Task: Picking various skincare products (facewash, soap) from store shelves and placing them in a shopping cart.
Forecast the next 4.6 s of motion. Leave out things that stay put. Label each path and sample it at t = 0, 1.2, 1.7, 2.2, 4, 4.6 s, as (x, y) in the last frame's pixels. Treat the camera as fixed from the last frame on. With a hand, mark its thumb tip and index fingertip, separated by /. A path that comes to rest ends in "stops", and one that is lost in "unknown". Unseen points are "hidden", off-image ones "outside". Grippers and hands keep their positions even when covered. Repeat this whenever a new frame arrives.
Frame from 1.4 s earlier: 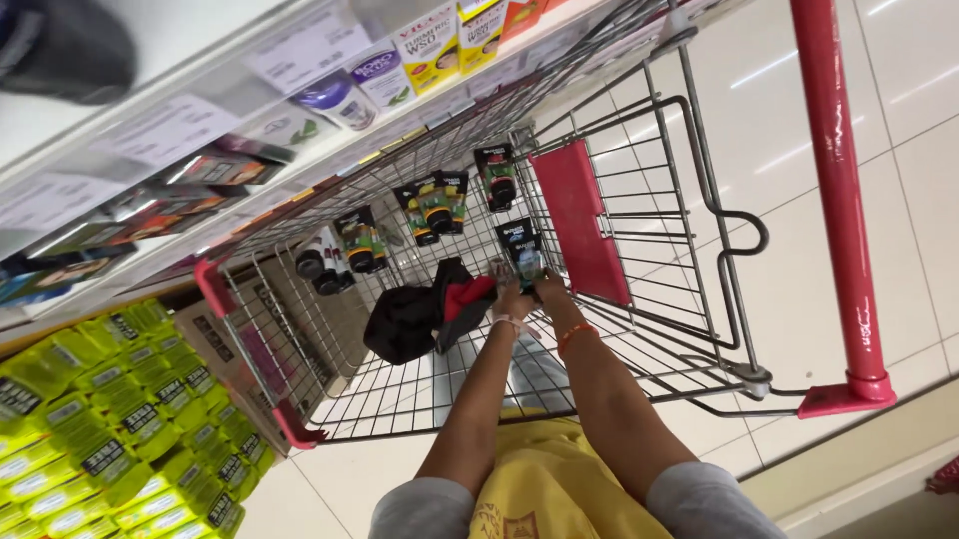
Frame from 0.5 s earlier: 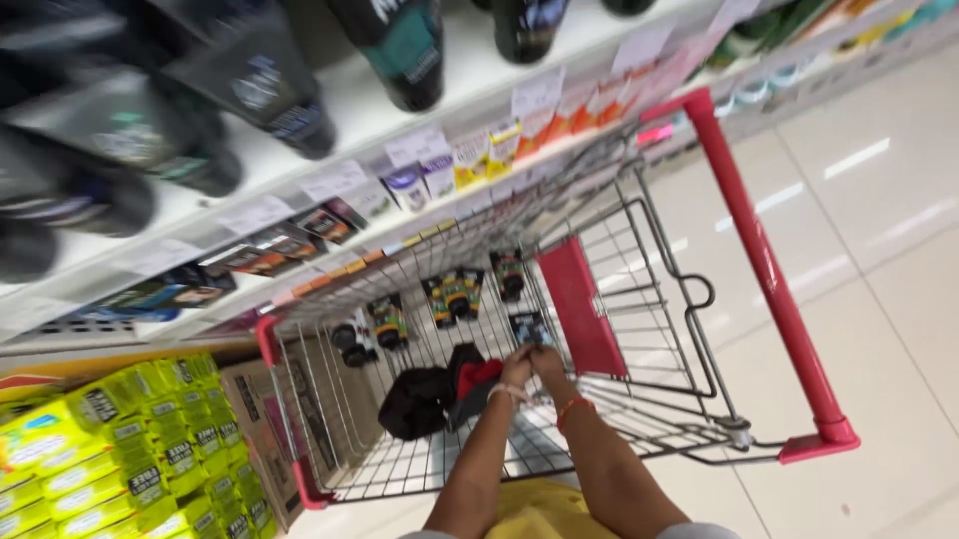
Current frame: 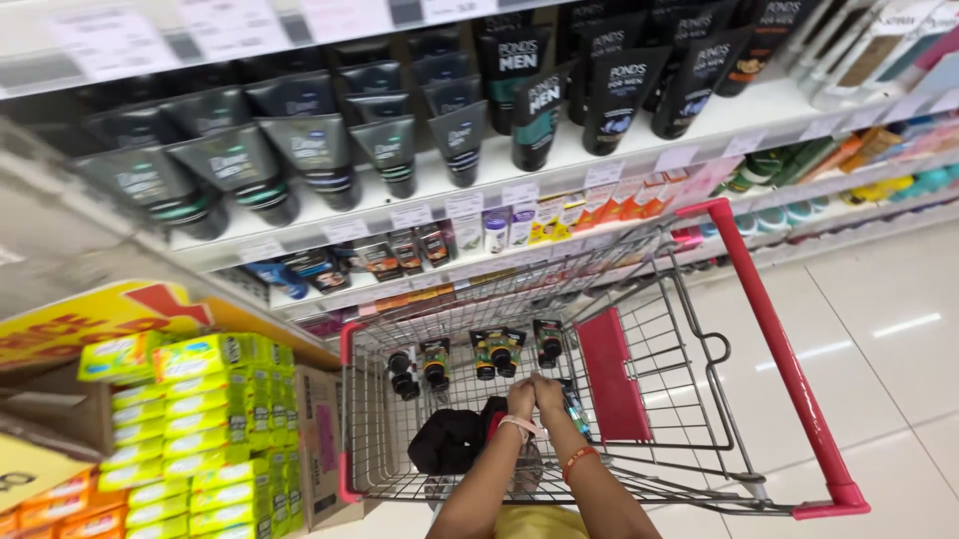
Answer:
white Garnier facewash tube: hidden outside hidden hidden (512, 441) (513, 435)
red, grey and black cloth: (493, 421) (493, 421) (493, 421) (493, 421) (442, 413) (468, 414)
left hand: (533, 380)/(543, 381) outside outside (545, 175)/(536, 173) (479, 431)/(475, 420) (507, 463)/(510, 432)
right hand: (533, 372)/(531, 383) outside outside (604, 153)/(631, 157) (508, 448)/(514, 445) (514, 435)/(525, 434)

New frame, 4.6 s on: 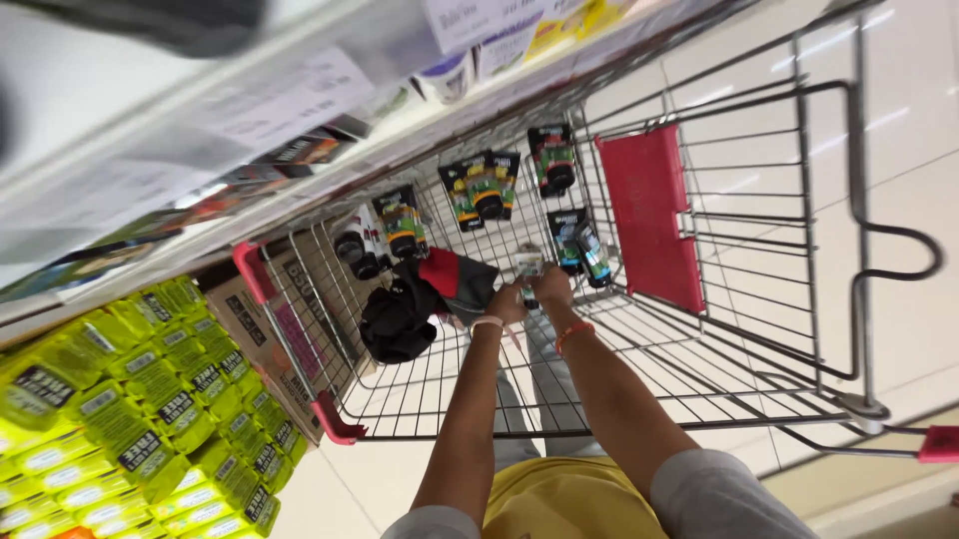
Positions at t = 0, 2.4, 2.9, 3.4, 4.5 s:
white Garnier facewash tube: (527, 273) (531, 316) stops

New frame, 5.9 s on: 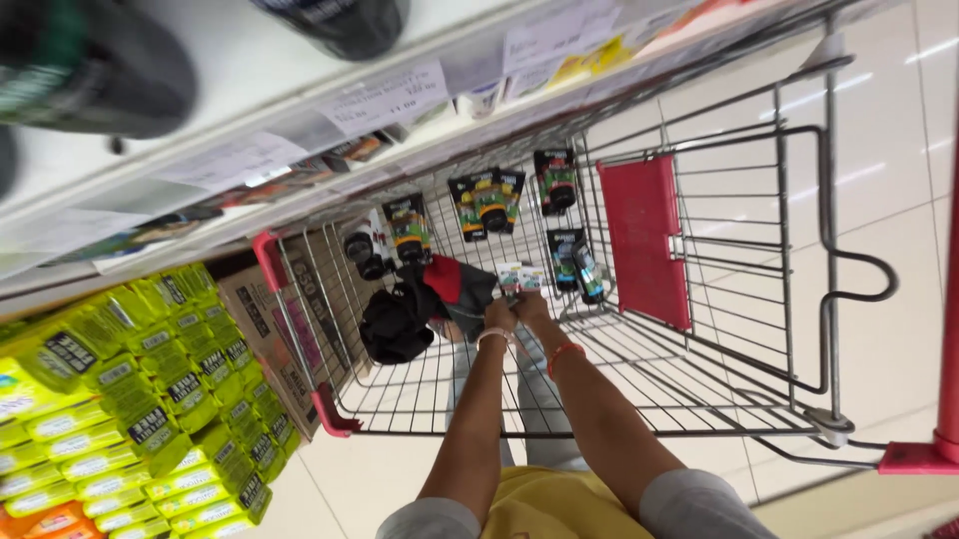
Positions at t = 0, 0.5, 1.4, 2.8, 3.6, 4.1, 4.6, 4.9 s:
white Garnier facewash tube: (527, 280) (529, 271) (534, 252) stops
left hand: (514, 305)/(511, 302) (522, 242)/(523, 237) unknown
right hand: (510, 304)/(514, 298) (517, 238)/(510, 238) unknown

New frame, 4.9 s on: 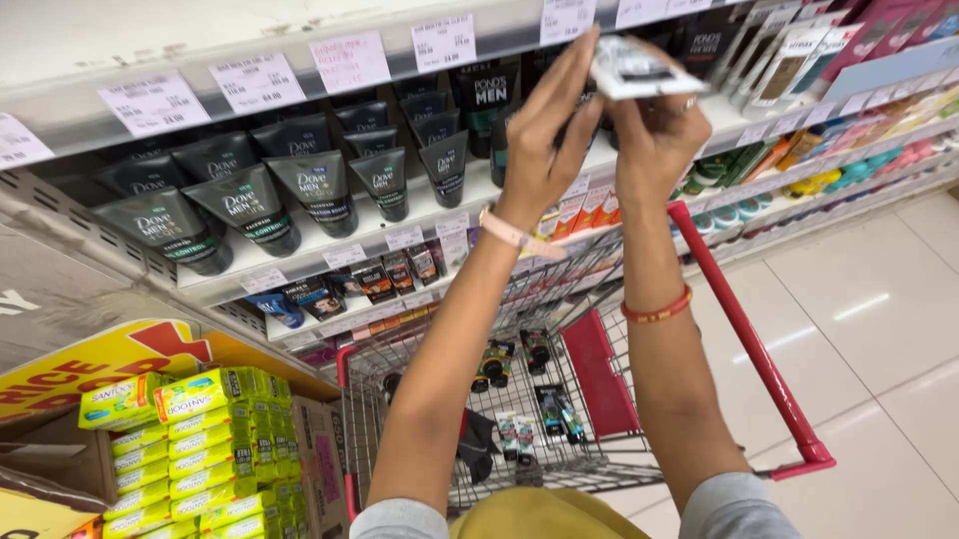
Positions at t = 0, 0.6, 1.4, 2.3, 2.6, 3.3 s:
white Garnier facewash tube: (641, 72) (528, 349) (524, 448) (530, 444) stops
left hand: (588, 101)/(583, 44) (516, 368)/(515, 358) (506, 472)/(503, 451) (496, 484)/(498, 467) (485, 473)/(491, 461) (510, 444)/(504, 452)
right hand: (609, 89)/(629, 60) (524, 371)/(525, 350) (501, 474)/(514, 473) (511, 460)/(513, 459) (521, 457)/(519, 456) (524, 445)/(523, 446)

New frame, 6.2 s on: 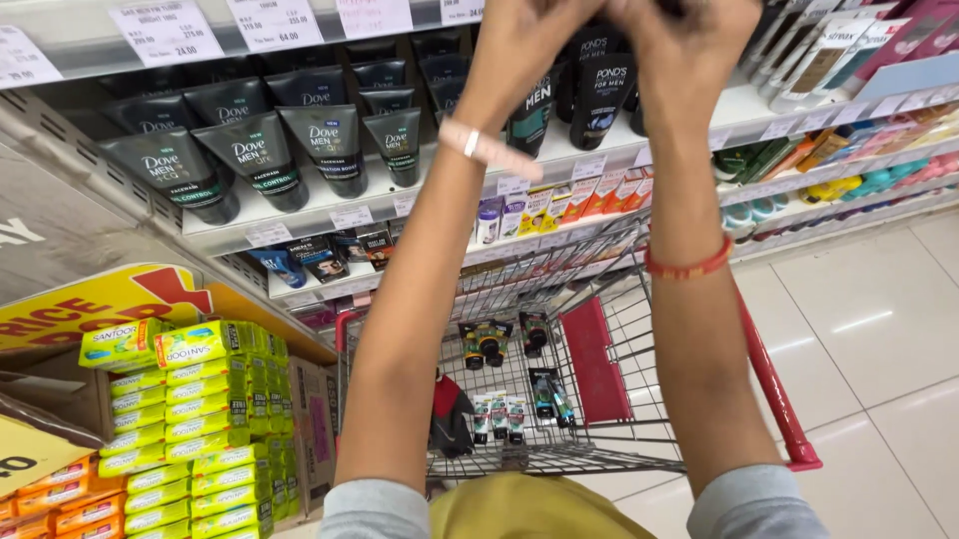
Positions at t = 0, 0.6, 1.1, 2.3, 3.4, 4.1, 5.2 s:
white Garnier facewash tube: hidden (533, 317) (506, 418) (506, 432) (512, 400) stops
left hand: (593, 15)/(595, 15) (526, 337)/(528, 330) (507, 428)/(502, 428) (507, 455)/(505, 448) outside outside outside
right hand: outside/(651, 10) (528, 346)/(534, 328) (502, 439)/(509, 432) (503, 451)/(514, 443) outside outside outside

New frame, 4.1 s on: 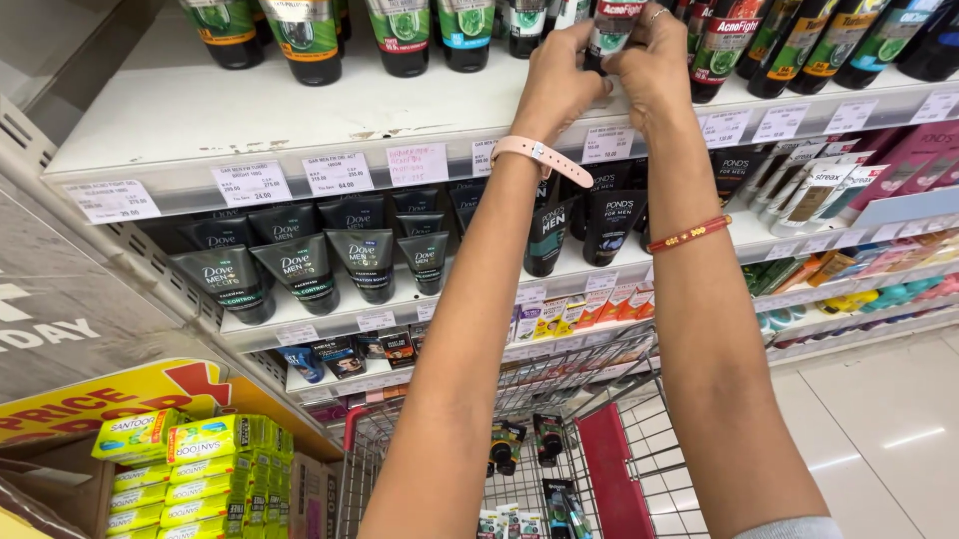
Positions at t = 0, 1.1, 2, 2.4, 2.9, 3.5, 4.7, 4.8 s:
white Garnier facewash tube: (616, 21) outside (701, 196) (556, 407) outside outside outside outside
left hand: (608, 87)/(604, 32) (613, 83)/outside (617, 223)/(636, 153) (550, 440)/(547, 411) outside outside (613, 278)/(603, 233) (635, 201)/(627, 150)
right hand: (606, 60)/(613, 10) (598, 53)/(611, 10) (616, 200)/(649, 163) (543, 432)/(554, 409) outside outside (613, 253)/(614, 229) (639, 171)/(641, 145)

